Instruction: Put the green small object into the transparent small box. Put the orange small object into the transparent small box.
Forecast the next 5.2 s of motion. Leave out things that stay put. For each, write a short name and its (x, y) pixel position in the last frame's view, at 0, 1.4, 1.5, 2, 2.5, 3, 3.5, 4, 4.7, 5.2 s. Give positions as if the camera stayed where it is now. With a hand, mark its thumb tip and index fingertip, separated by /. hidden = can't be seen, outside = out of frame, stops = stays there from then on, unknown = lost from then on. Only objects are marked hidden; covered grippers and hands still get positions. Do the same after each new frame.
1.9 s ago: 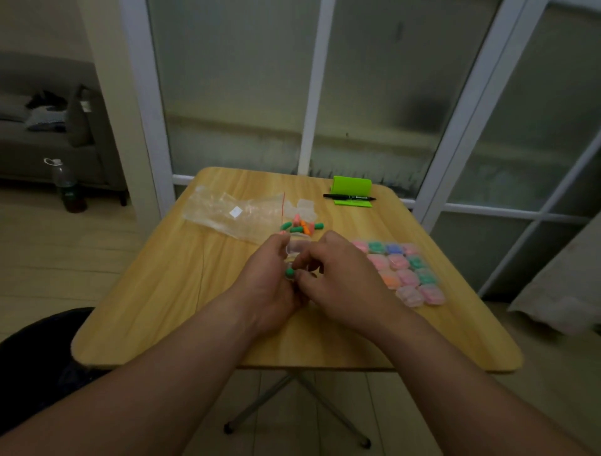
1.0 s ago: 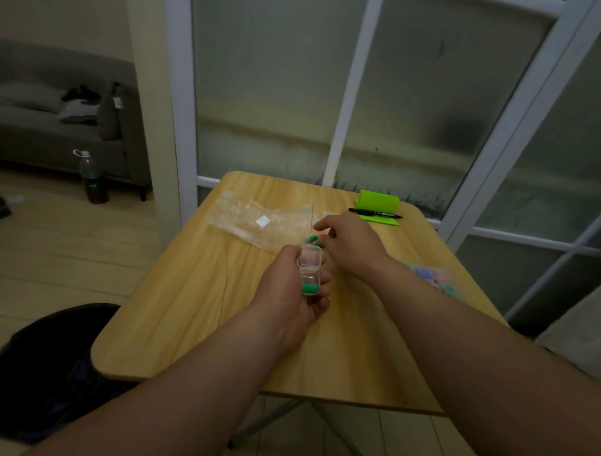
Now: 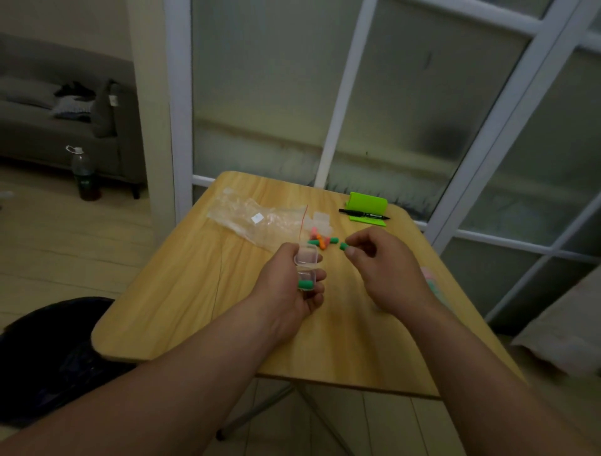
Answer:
small transparent hinged box: (306, 270) (314, 278) (319, 276) (312, 280) (326, 293) (359, 306) (398, 310) (410, 319) stops
green foam earplug: (306, 284) (314, 290) (316, 291) (308, 284) hidden hidden hidden hidden hidden hidden
green foam earplug: (344, 246) (315, 281) (319, 282) (312, 278) hidden hidden hidden hidden hidden hidden
left hand: (304, 250)/(324, 258) (311, 253)/(338, 262) (315, 255)/(339, 265) (311, 253)/(334, 266) (328, 283)/(347, 283) (354, 292)/(371, 295) (394, 290)/(401, 295) (400, 309)/(393, 285) (365, 256)/(363, 243) (299, 176)/(307, 166)
right hand: (348, 246)/(347, 240) (324, 272)/(319, 266) (341, 256)/(337, 247) (312, 289)/(317, 273) (327, 310)/(331, 277) (350, 310)/(350, 286) (388, 313)/(389, 296) (404, 324)/(401, 303) (392, 271)/(393, 260) (347, 217)/(336, 207)

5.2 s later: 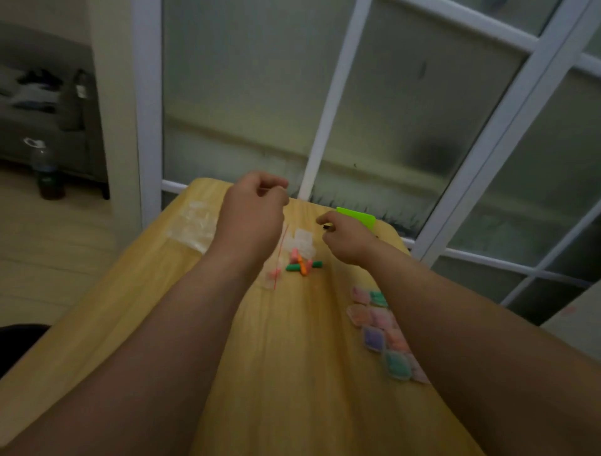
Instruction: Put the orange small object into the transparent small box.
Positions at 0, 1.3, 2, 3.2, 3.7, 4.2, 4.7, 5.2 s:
small transparent hinged box: hidden (369, 264) (329, 305) (339, 323) (329, 331) (319, 336) (335, 361) (245, 305)
left hand: (277, 193)/(286, 182) (318, 280)/(323, 283) (326, 301)/(335, 292) (343, 329)/(339, 304) (337, 338)/(333, 324) (309, 325)/(314, 317) (330, 373)/(357, 347) (242, 277)/(271, 291)
right hand: (332, 236)/(319, 224) (369, 260)/(369, 255) (335, 310)/(330, 295) (342, 316)/(330, 327) (329, 322)/(322, 324) (336, 319)/(323, 318) (326, 318)/(312, 309) (299, 274)/(292, 268)

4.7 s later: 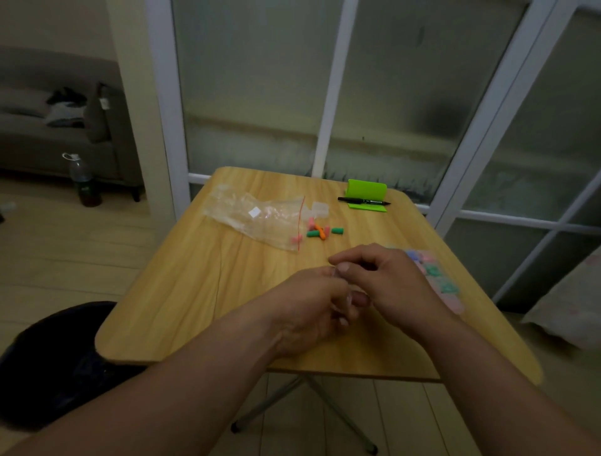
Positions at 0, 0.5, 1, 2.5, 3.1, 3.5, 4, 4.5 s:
small transparent hinged box: (354, 297) (276, 263) (275, 257) (304, 260) (299, 255) (299, 256) (317, 261) (317, 259)
pinkish-orange foam earplug: (296, 240) (296, 240) (294, 239) (303, 274) (297, 269) (297, 268) (315, 275) (317, 276)
pinkish-orange foam earplug: (327, 230) (327, 230) (327, 230) (327, 230) (330, 230) (331, 230) (324, 251) (315, 264)
left hand: (350, 306)/(372, 285) (270, 239)/(295, 249) (267, 235)/(293, 244) (299, 233)/(325, 243) (288, 232)/(313, 241) (289, 232)/(313, 240) (313, 236)/(332, 243) (317, 236)/(338, 244)
right hand: (344, 265)/(331, 259) (318, 237)/(311, 233) (299, 238)/(293, 239) (314, 267)/(308, 261) (332, 226)/(329, 211) (334, 226)/(335, 224) (326, 252)/(330, 251) (319, 264)/(321, 260)

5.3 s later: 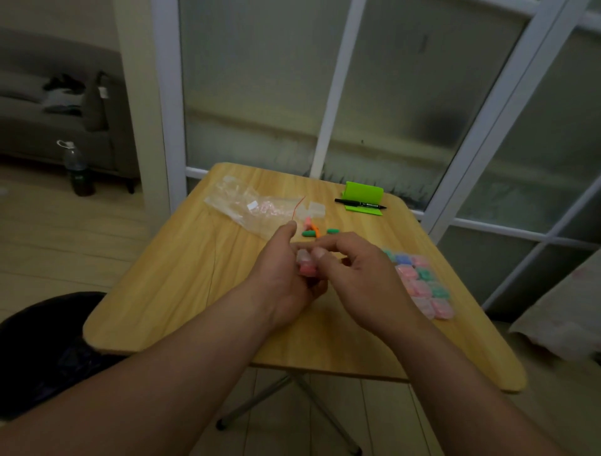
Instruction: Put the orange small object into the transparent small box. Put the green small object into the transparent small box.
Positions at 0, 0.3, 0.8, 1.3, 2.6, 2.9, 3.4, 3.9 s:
small transparent hinged box: (306, 263) (307, 264) hidden hidden (381, 306) stops
left hand: (298, 226)/(337, 247) (305, 230)/(338, 248) (318, 272)/(330, 272) (330, 277)/(342, 280) (320, 230)/(324, 233) (281, 197)/(288, 195) (256, 179)/(264, 178) (270, 191)/(278, 191)
right hand: (317, 249)/(308, 247) (305, 267)/(309, 253) (304, 286)/(304, 253) (326, 286)/(319, 262) (371, 272)/(368, 263) (344, 224)/(337, 216) (296, 207)/(292, 198) (305, 182)/(305, 178)

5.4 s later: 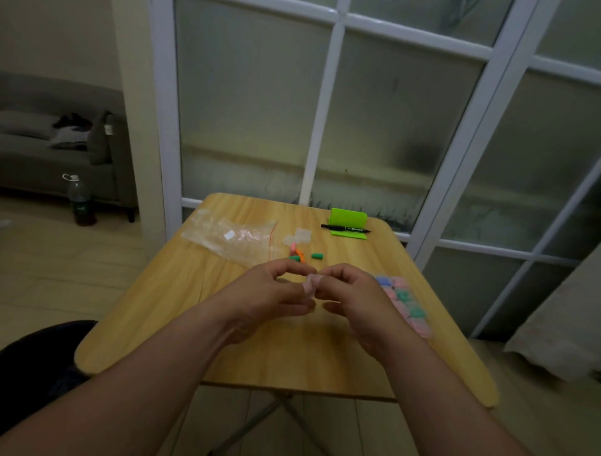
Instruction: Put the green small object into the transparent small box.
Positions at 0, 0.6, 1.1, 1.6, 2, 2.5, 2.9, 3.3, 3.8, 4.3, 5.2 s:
small transparent hinged box: (312, 284) (310, 290) (313, 291) (317, 298) (293, 296) (274, 280) (272, 283) (289, 283) (289, 282) (266, 278) (265, 274)
green foam earplug: (317, 256) (317, 256) (317, 256) (317, 256) (317, 256) (318, 256) (317, 250) (287, 290) (283, 294) (266, 291) (266, 287)
left hand: (317, 286)/(317, 275) (313, 295)/(316, 283) (300, 289)/(310, 278) (314, 315)/(316, 289) (294, 268)/(311, 287) (270, 253)/(289, 263) (266, 256)/(289, 271) (286, 258)/(309, 271) (284, 255)/(307, 268) (255, 252)/(280, 269) (256, 249)/(279, 265)
right hand: (313, 279)/(313, 278) (307, 284)/(312, 287) (325, 282)/(322, 280) (329, 277)/(320, 271) (304, 265)/(296, 271) (320, 255)/(319, 249) (318, 250)/(319, 250) (294, 290)/(292, 287) (287, 291)/(284, 289) (307, 265)/(303, 261) (290, 250)/(287, 247)

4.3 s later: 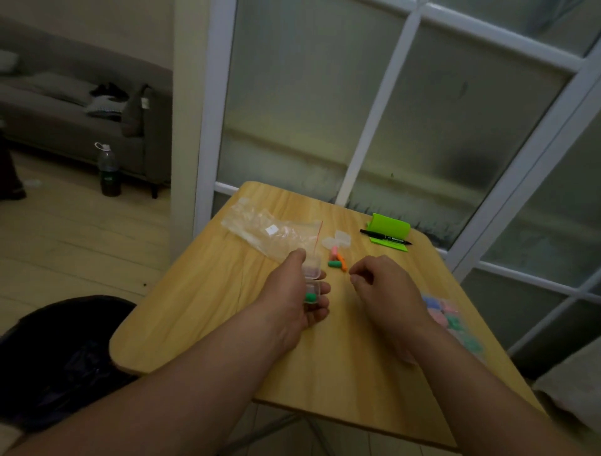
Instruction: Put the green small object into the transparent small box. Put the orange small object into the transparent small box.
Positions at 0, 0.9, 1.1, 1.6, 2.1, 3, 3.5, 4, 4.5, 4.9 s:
small transparent hinged box: (312, 283) (314, 280) (320, 285) (346, 303) (349, 304) (342, 305) (361, 301) (378, 298) (372, 300) (371, 302)
green foam earplug: (310, 298) (313, 294) (320, 298) (342, 313) (344, 315) (337, 310) hidden hidden hidden hidden
green foam earplug: (334, 264) (352, 268) (356, 268) (348, 303) (347, 306) (341, 302) hidden hidden hidden hidden
left hand: (304, 253)/(327, 275) (306, 251)/(330, 272) (314, 253)/(337, 275) (347, 264)/(365, 291) (352, 267)/(367, 294) (344, 269)/(364, 297) (339, 317)/(357, 316) (348, 302)/(355, 300) (341, 288)/(343, 288) (337, 277)/(342, 277)
right hand: (354, 274)/(349, 269) (336, 255)/(332, 251) (359, 271)/(353, 265) (360, 306)/(359, 304) (369, 296)/(368, 292) (343, 317)/(346, 291) (332, 328)/(333, 300) (374, 302)/(372, 275) (367, 304)/(363, 279) (360, 281)/(359, 264)

